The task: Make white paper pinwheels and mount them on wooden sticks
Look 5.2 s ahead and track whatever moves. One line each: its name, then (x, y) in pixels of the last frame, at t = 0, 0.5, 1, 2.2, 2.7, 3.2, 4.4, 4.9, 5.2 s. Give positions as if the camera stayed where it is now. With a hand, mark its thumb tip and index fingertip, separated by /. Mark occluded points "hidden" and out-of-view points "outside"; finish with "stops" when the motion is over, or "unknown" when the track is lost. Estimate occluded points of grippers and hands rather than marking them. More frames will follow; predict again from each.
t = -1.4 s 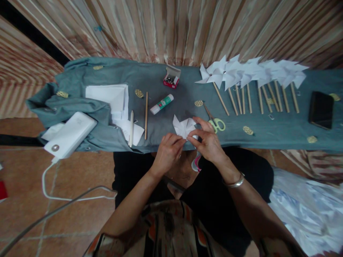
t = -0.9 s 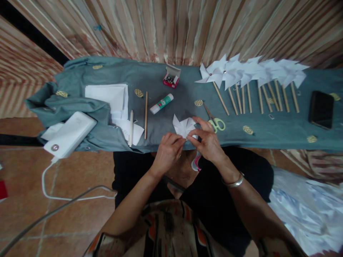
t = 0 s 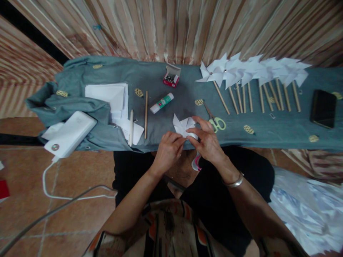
right hand: (187, 136)/(186, 133) (187, 137)/(184, 131) (191, 140)/(182, 131) (193, 138)/(182, 131) (194, 136)/(182, 129) (193, 133)/(182, 128) (194, 131)/(184, 127) (194, 131)/(184, 127) (193, 135)/(183, 129)

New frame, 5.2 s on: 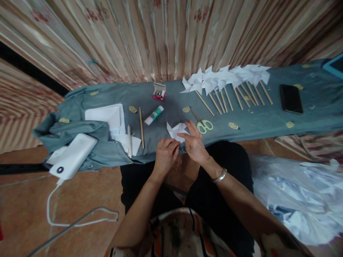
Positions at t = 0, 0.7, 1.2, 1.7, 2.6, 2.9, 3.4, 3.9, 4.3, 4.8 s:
left hand: (178, 146)/(181, 143) (178, 146)/(180, 144) (178, 146)/(181, 143) (178, 146)/(180, 143) (178, 146)/(181, 143) (178, 146)/(181, 143) (178, 147)/(181, 143) (176, 147)/(180, 143) (178, 149)/(181, 146) (172, 150)/(171, 141)
right hand: (186, 139)/(176, 135) (186, 139)/(177, 136) (188, 137)/(178, 135) (187, 138)/(177, 135) (185, 132)/(185, 122) (184, 132)/(186, 122) (184, 133)/(186, 123) (183, 139)/(182, 139) (183, 141)/(182, 141) (185, 138)/(185, 140)

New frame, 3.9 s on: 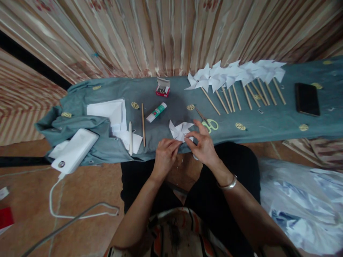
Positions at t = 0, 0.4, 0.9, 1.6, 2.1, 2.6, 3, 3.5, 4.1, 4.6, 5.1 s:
white paper pinwheel: (181, 131) (180, 132) (182, 133) (178, 148) (176, 144) (177, 144) (175, 143) stops
left hand: (179, 146)/(183, 143) (180, 149)/(184, 146) (174, 149)/(174, 141) (176, 148)/(178, 149) (179, 148)/(179, 147) (181, 149)/(178, 147) (179, 147)/(177, 145) stops
right hand: (186, 138)/(185, 139) (185, 140)/(185, 141) (188, 138)/(188, 140) (182, 157)/(184, 157) (182, 151)/(183, 153) (183, 150)/(184, 153) (183, 150)/(184, 153) (182, 152)/(181, 152) (182, 156)/(179, 156) (182, 149)/(181, 150) (182, 149)/(181, 150)

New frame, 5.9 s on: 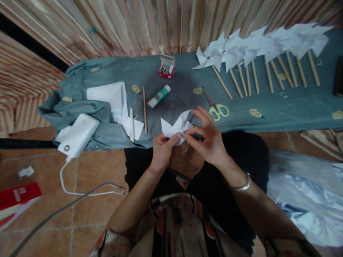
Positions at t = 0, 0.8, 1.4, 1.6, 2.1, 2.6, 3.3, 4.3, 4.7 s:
white paper pinwheel: (178, 128) (178, 128) (179, 131) (181, 131) (180, 131) (176, 131) (161, 137) (140, 138) (137, 137)
left hand: (183, 134)/(179, 131) (181, 132)/(179, 131) (183, 133)/(181, 132) (183, 133)/(181, 133) (183, 134)/(181, 131) (179, 133)/(176, 130) (162, 139)/(162, 137) (139, 139)/(143, 139) (134, 138)/(139, 137)
right hand: (185, 136)/(187, 138) (189, 133)/(189, 128) (188, 133)/(188, 129) (192, 128)/(194, 117) (182, 136)/(187, 116) (177, 135)/(183, 116) (177, 124)/(178, 121) (164, 69)/(163, 73) (161, 73)/(159, 73)

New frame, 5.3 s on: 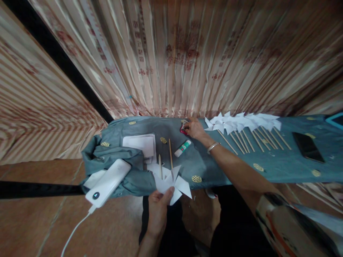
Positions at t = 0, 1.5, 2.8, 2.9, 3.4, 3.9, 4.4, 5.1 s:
white paper pinwheel: (174, 185) (195, 176) (208, 172) (209, 172) (211, 173) stops
small metal thumbtack: hidden (208, 165) (214, 178) (215, 178) stops
left hand: (174, 187)/(172, 186) (199, 179)/(193, 177) (215, 177)/(209, 172) (216, 177)/(211, 173) (220, 179)/(213, 173) stops
right hand: (186, 130)/(183, 129) (209, 166)/(209, 165) (216, 181)/(216, 182) (217, 180)/(217, 182) stops

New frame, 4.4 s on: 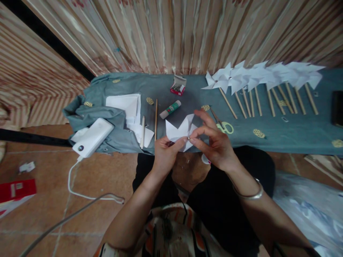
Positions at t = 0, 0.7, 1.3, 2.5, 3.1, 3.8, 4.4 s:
right hand: (190, 139)/(191, 141) (190, 140)/(190, 142) (190, 140)/(190, 142) (187, 140)/(188, 141) (186, 140)/(188, 128) (186, 141)/(191, 120) (186, 139)/(191, 123)

